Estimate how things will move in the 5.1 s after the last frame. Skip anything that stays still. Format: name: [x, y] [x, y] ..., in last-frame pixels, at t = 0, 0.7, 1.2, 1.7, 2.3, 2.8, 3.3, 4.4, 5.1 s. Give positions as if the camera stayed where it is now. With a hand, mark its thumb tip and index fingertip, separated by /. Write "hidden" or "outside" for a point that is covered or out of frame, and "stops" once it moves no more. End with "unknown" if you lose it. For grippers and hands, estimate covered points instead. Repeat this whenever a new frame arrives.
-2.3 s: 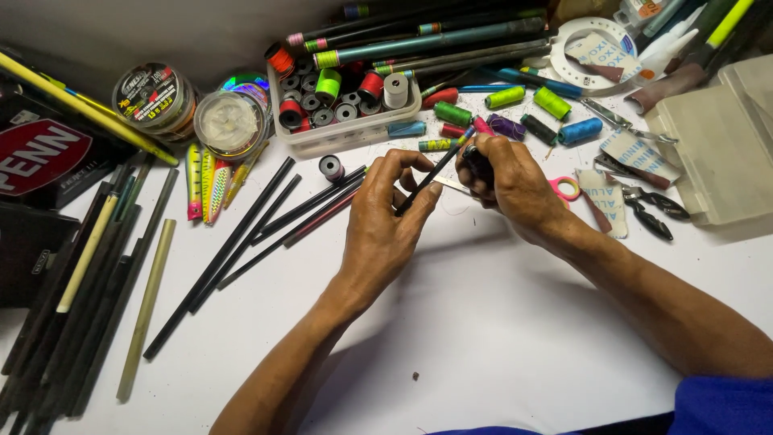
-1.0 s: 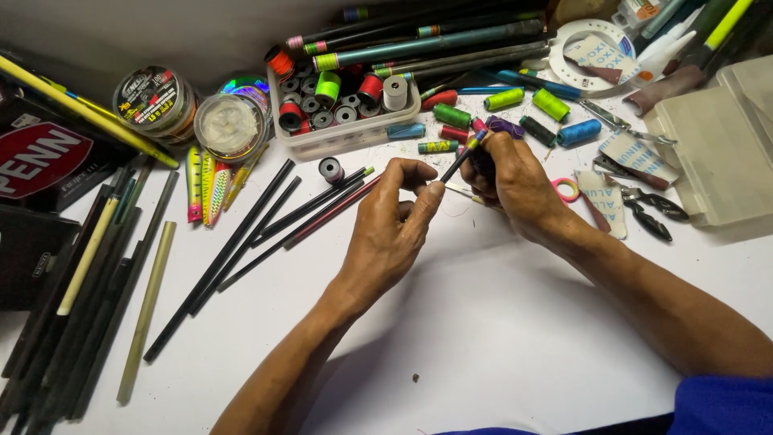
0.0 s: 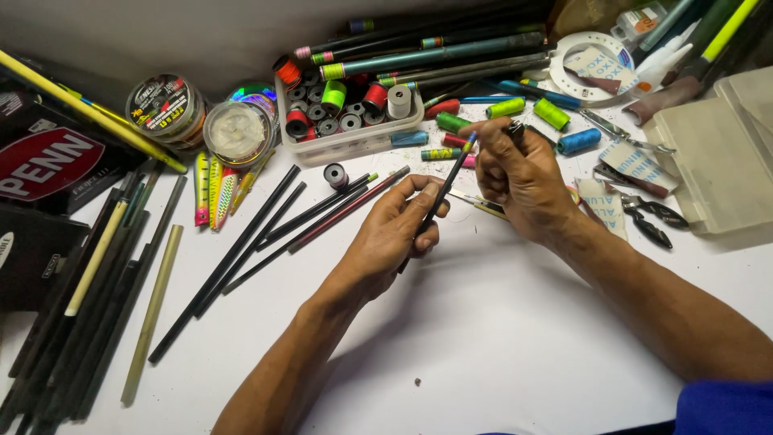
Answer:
black rod piece with colored thread wrap: [437, 202] [428, 199] [437, 193] [482, 17] hidden hidden hidden hidden hidden
dark purple lighter: [516, 137] [508, 141] [479, 165] [504, 3] [513, 55] [625, 129] [624, 152] hidden hidden
left hand: [431, 184]/[447, 186] [425, 177]/[449, 180] [429, 173]/[453, 185] [427, 218]/[437, 213] [435, 230]/[439, 222] [420, 217]/[430, 255] [421, 221]/[430, 252] [287, 181]/[286, 181] [334, 212]/[331, 197]
right hand: [485, 123]/[463, 131] [471, 132]/[459, 144] [440, 175]/[436, 166] [468, 13]/[477, 3] [494, 53]/[511, 35] [612, 131]/[624, 106] [636, 142]/[661, 129] [563, 166]/[570, 154] [567, 160]/[574, 150]

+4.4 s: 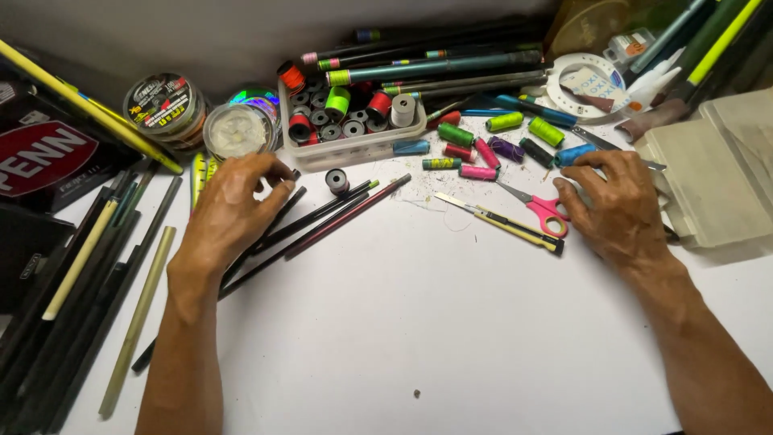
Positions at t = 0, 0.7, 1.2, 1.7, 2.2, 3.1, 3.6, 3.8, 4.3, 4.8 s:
maroon rod piece: [348, 216] [348, 216] [356, 207] [410, 216] [369, 237] [278, 317] stops
short black rod piece: [316, 216] [316, 216] [316, 216] [316, 216] [316, 216] [326, 213] [420, 194] [428, 198] [412, 180] [421, 200]
brown sandpaper piece with white printed back: [596, 225] [596, 225] [596, 225] [596, 225] [596, 225] [596, 225] [596, 225] [596, 225] [596, 225] [599, 202]
left hand: [290, 186]/[288, 186] [334, 219]/[330, 204] [344, 214]/[333, 209] [398, 229]/[404, 225] [352, 248]/[353, 242] [308, 224]/[302, 216] [393, 210]/[400, 205] [442, 207]/[441, 172] [442, 172]/[442, 163] [458, 191]/[458, 179]
right hand: [560, 181]/[567, 169] [565, 174]/[572, 165] [557, 179]/[564, 169] [507, 164]/[494, 138] [471, 159]/[463, 169] [482, 155]/[472, 163] [461, 183]/[454, 165] [457, 182]/[451, 176] [578, 157]/[584, 137] [600, 218]/[612, 217]

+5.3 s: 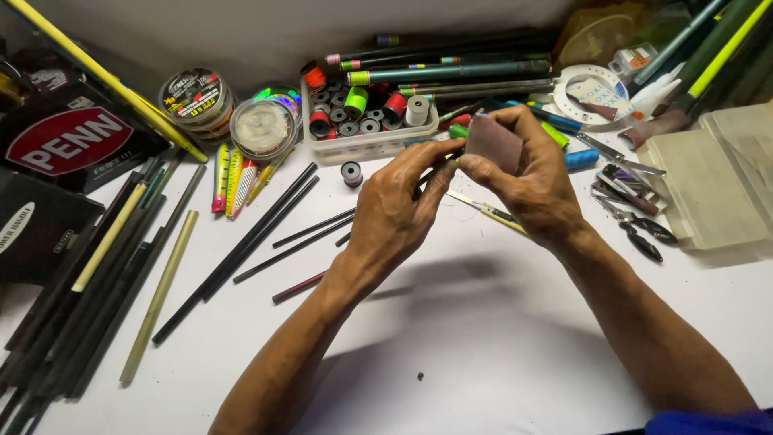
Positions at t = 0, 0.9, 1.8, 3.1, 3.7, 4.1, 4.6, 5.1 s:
brown sandpaper piece with white printed back: [494, 143] [454, 157] [462, 159] [460, 163] [457, 157] stops
left hand: [453, 161]/[465, 142] [438, 174]/[440, 166] [441, 182]/[448, 174] [437, 168]/[435, 161] [442, 177]/[443, 169] [439, 169]/[437, 165] [434, 165]/[431, 159] [439, 166]/[437, 160]
right hand: [462, 165]/[476, 134] [446, 168]/[428, 164] [456, 167]/[437, 159] [451, 184]/[440, 158] [450, 172]/[437, 142] stops

